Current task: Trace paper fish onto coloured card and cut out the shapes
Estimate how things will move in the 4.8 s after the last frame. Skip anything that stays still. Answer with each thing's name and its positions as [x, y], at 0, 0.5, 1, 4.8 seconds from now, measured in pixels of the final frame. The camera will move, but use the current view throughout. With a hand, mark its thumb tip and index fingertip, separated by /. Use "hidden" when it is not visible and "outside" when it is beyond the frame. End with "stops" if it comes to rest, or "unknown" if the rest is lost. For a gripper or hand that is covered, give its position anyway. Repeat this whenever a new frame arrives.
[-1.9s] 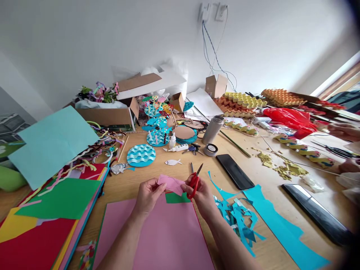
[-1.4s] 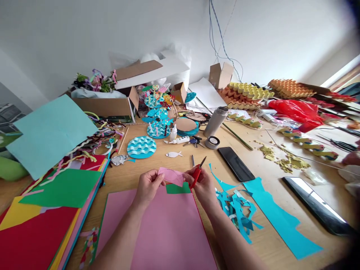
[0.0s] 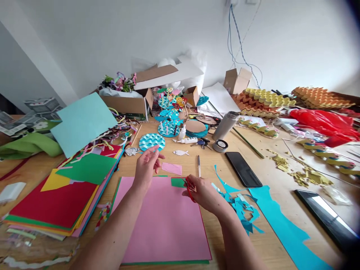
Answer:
red-handled scissors: [190, 187] [181, 192] [183, 192] [204, 172]
left hand: [159, 151]/[159, 148] [151, 191]/[157, 181] [143, 199]/[154, 182] unknown
right hand: [185, 190]/[189, 190] [187, 196]/[183, 190] [188, 192]/[184, 193] [192, 171]/[194, 171]

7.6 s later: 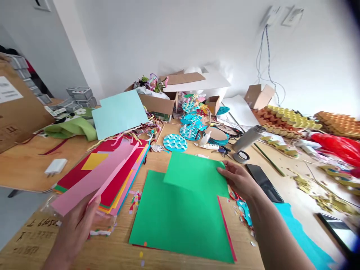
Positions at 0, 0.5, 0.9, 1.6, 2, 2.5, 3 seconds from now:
small green card sheet: [197, 174] [230, 185] [239, 173] [228, 171] stops
right hand: [217, 169]/[217, 166] [251, 187]/[250, 183] [256, 179]/[260, 179] [207, 195]/[212, 185] [208, 194]/[213, 188] [213, 195]/[214, 191] [222, 195]/[222, 189]

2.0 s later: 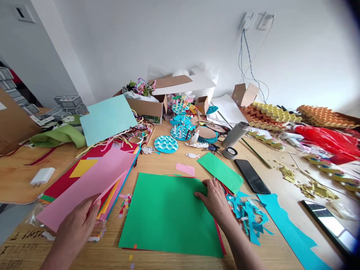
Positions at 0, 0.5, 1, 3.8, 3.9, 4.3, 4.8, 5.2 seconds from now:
large pink card sheet: [90, 187] [89, 188] [89, 187] [50, 183] [66, 180] [90, 176] [93, 175] [84, 167]
large green card sheet: [170, 212] [170, 212] [170, 214] hidden [88, 156] stops
left hand: [99, 202]/[102, 196] [101, 201]/[103, 196] [100, 203]/[103, 197] [50, 207]/[58, 189] [68, 204]/[75, 188] [100, 191]/[104, 180] [106, 183]/[108, 176] [85, 176]/[83, 173]
right hand: [198, 192]/[202, 185] [202, 192]/[203, 187] [209, 191]/[210, 185] unknown

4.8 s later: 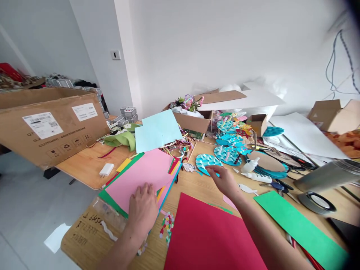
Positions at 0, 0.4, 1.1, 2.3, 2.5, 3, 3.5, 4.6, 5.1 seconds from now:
large pink card sheet: [142, 181] [138, 172] [143, 189] stops
small green card sheet: [298, 227] [298, 227] [298, 227] [327, 235] [300, 267] [235, 244] [237, 243] [229, 239] [229, 239]
left hand: [152, 193]/[152, 185] [139, 181]/[136, 177] [183, 223]/[181, 204] [198, 247]/[202, 251] [199, 248]/[202, 251] [205, 247]/[209, 250] [232, 265]/[238, 254] [230, 262]/[237, 253] [231, 260]/[237, 254]
right hand: [208, 168]/[204, 169] [243, 204]/[236, 203] outside outside/[356, 241] [333, 253]/[321, 253] [254, 233]/[247, 228] [263, 221]/[255, 224] [271, 231]/[257, 223] [265, 218]/[254, 211]

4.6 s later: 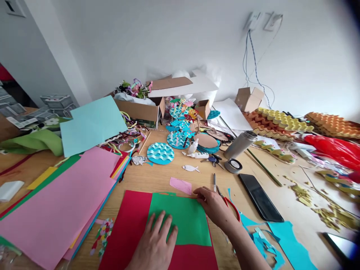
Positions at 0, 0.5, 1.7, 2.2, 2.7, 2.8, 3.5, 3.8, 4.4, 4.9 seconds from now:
left hand: [169, 240]/[176, 229] [170, 239]/[176, 230] [174, 231]/[173, 223] [175, 230]/[173, 219] [176, 231]/[174, 223] [175, 231]/[175, 224] [175, 232]/[175, 224] [175, 236]/[175, 229] [174, 239]/[176, 229] [174, 242]/[176, 229]
right hand: [201, 199]/[193, 196] [199, 189]/[193, 186] [138, 165]/[142, 158] [138, 163]/[141, 160] [140, 163]/[139, 156] [139, 163]/[139, 156] [137, 160]/[141, 156] [137, 159]/[142, 158] [144, 158]/[141, 158] [142, 157]/[140, 156]

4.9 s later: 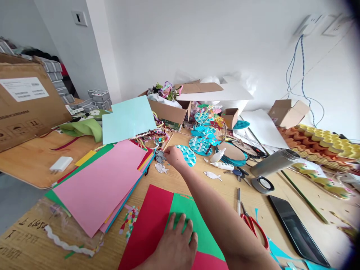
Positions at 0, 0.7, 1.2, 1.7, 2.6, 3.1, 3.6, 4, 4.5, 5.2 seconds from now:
striped paper fish: [161, 154] [183, 149] [217, 216] [218, 215] [215, 216] [213, 216] [210, 218] stops
plump white paper fish: [161, 168] [161, 168] [161, 168] [161, 168] [161, 168] [161, 168] [161, 168] [161, 168] [189, 165] [226, 206]
left hand: [194, 246]/[196, 235] [189, 245]/[195, 235] [183, 243]/[195, 236] [193, 246]/[196, 240] [194, 246]/[194, 243] [197, 243]/[196, 237] [198, 242]/[198, 236] [199, 243]/[197, 239] [195, 239]/[197, 237] [196, 240]/[197, 242]
right hand: [166, 156]/[164, 154] [188, 151]/[188, 154] [226, 209]/[221, 208] [228, 219]/[222, 214] [223, 219]/[222, 223] [222, 219]/[223, 225] [188, 187]/[188, 189] [170, 171]/[168, 170] [193, 170]/[195, 173] [235, 216]/[238, 221]

